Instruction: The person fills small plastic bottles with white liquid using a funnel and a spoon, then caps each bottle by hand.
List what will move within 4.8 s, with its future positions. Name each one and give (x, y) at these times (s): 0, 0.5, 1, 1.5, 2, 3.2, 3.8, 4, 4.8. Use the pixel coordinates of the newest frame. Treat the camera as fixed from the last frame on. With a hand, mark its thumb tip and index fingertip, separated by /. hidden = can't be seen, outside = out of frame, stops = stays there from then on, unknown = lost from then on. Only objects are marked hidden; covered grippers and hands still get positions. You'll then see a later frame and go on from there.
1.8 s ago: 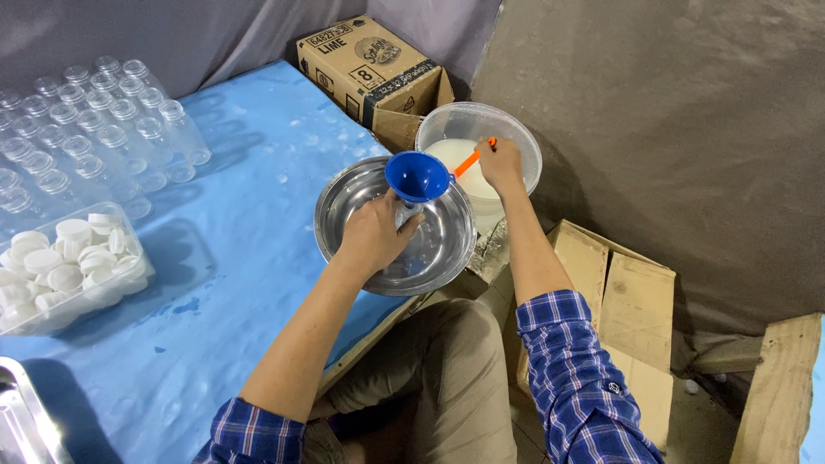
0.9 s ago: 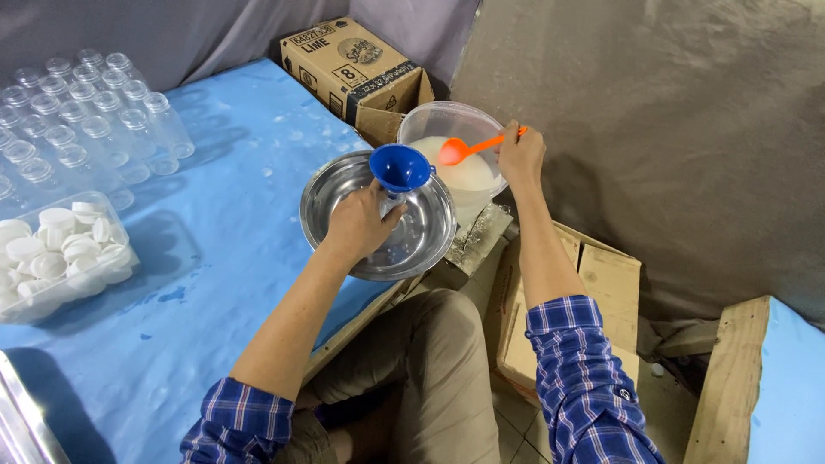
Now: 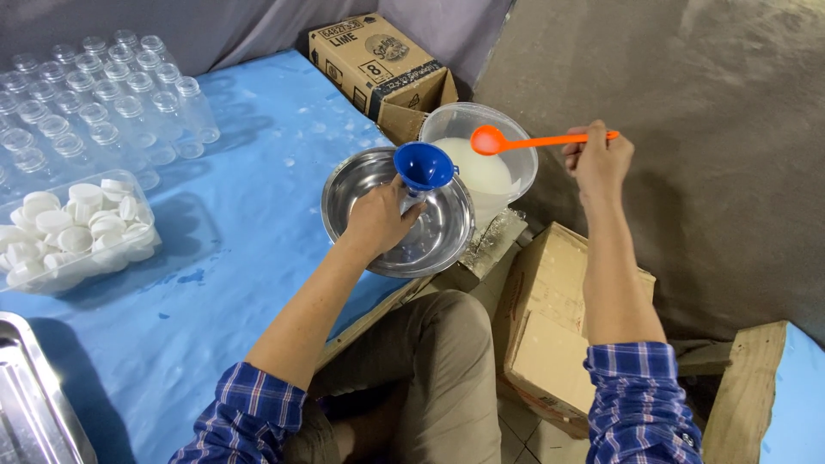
orange plastic ladle: (535, 142) (529, 117) (495, 130) (497, 145) (498, 130) (467, 137) (470, 158) (494, 147) (495, 160)
right hand: (594, 125)/(568, 135) (605, 93)/(566, 107) (559, 96)/(525, 113) (559, 104)/(527, 125) (560, 95)/(528, 115) (502, 124)/(490, 128) (510, 167)/(496, 166) (550, 143)/(528, 146) (497, 157)/(496, 156)

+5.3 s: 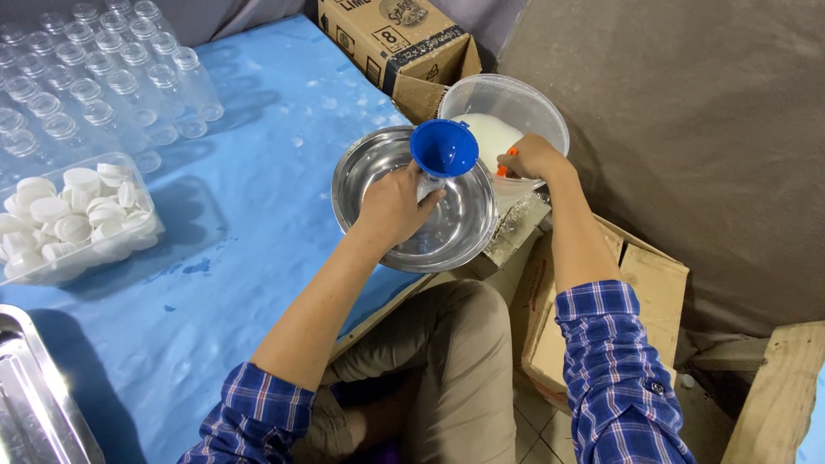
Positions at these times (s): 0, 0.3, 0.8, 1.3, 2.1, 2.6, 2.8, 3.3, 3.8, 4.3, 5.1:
orange plastic ladle: (503, 168) (488, 144) (505, 128) (504, 131) (515, 124) (534, 116) (564, 100) (563, 84) (552, 94) (549, 114) (516, 117)
right hand: (501, 161)/(511, 175) (501, 131)/(498, 148) (513, 125)/(515, 142) (541, 108)/(528, 119) (563, 109)/(546, 118) (587, 103)/(566, 112) (632, 82)/(606, 90) (659, 50)/(624, 62) (651, 53)/(608, 71) (642, 71)/(600, 90) (593, 90)/(562, 98)

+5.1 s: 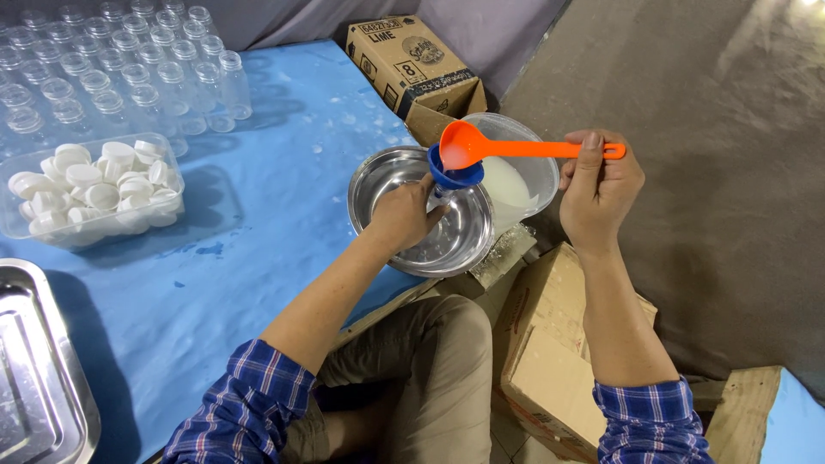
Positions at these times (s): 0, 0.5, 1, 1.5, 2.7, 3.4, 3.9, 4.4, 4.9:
orange plastic ladle: (528, 148) (541, 162) (510, 163) (551, 154) (487, 174) (504, 183) (493, 191) (490, 169) (496, 190)
right hand: (594, 133)/(567, 138) (603, 159)/(579, 163) (556, 178)/(543, 171) (624, 172)/(594, 166) (500, 166)/(498, 183) (504, 178)/(512, 188) (498, 183)/(504, 195) (512, 163)/(502, 183) (495, 187)/(503, 192)

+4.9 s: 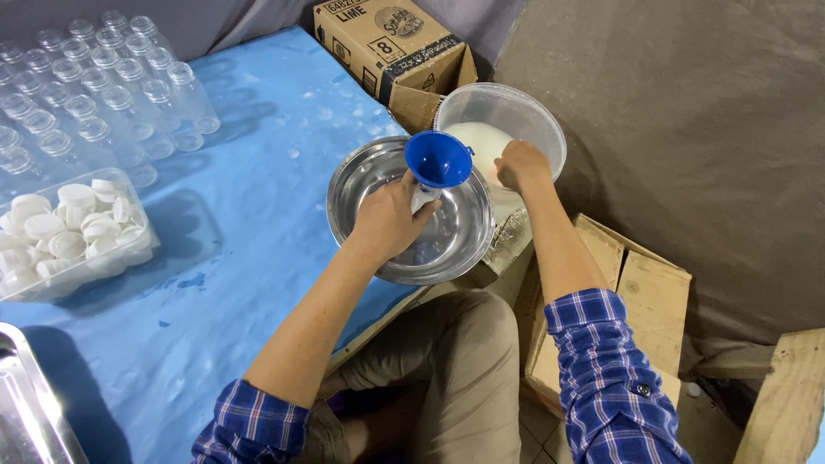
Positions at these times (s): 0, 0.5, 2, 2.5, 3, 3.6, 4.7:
orange plastic ladle: (499, 166) (487, 162) (497, 166) (484, 161) (504, 155) (508, 134) (543, 124)
right hand: (498, 163)/(508, 167) (492, 152)/(499, 173) (502, 161)/(513, 164) (487, 162)/(495, 176) (506, 148)/(509, 161) (542, 126)/(531, 131) (603, 113)/(580, 116)

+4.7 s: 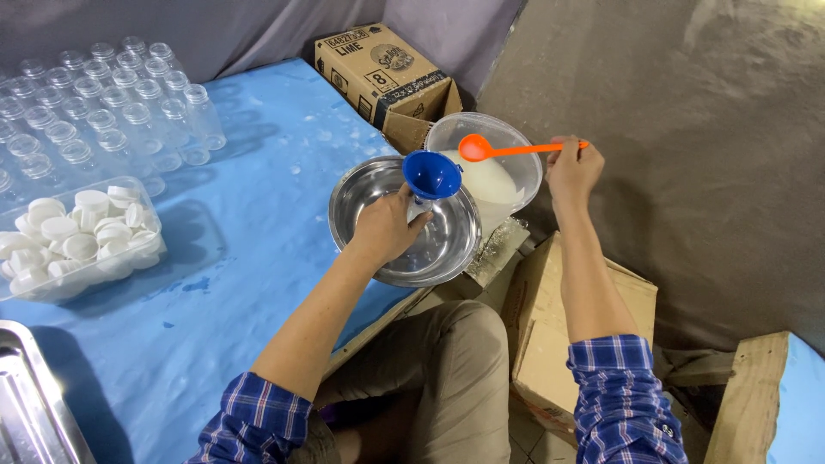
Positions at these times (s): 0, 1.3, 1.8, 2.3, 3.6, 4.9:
orange plastic ladle: (518, 150) (505, 145) (505, 160) (497, 144) (479, 165) (473, 161)
right hand: (569, 140)/(550, 143) (574, 117)/(547, 127) (574, 128)/(545, 138) (561, 122)/(535, 128) (530, 177)/(516, 170) (484, 153)/(484, 169)

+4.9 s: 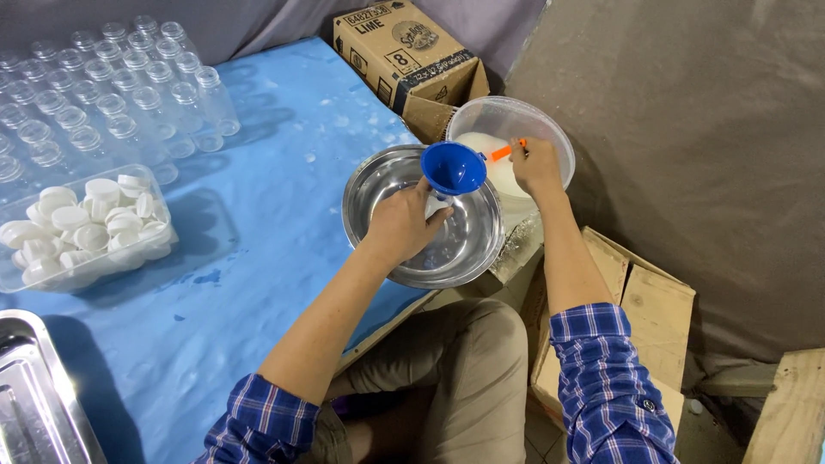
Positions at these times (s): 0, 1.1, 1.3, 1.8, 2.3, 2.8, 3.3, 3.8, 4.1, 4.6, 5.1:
orange plastic ladle: (500, 152) (504, 182) (499, 179) (521, 168) (501, 171) (500, 175) (509, 152) (521, 159) (518, 157) (543, 149) (539, 165)
right hand: (513, 144)/(512, 161) (497, 171)/(504, 190) (498, 168)/(499, 186) (529, 156)/(532, 169) (508, 164)/(506, 178) (505, 165)/(512, 183) (533, 141)/(521, 147) (540, 143)/(539, 155) (547, 139)/(543, 152) (579, 135)/(563, 146) (580, 148)/(562, 155)

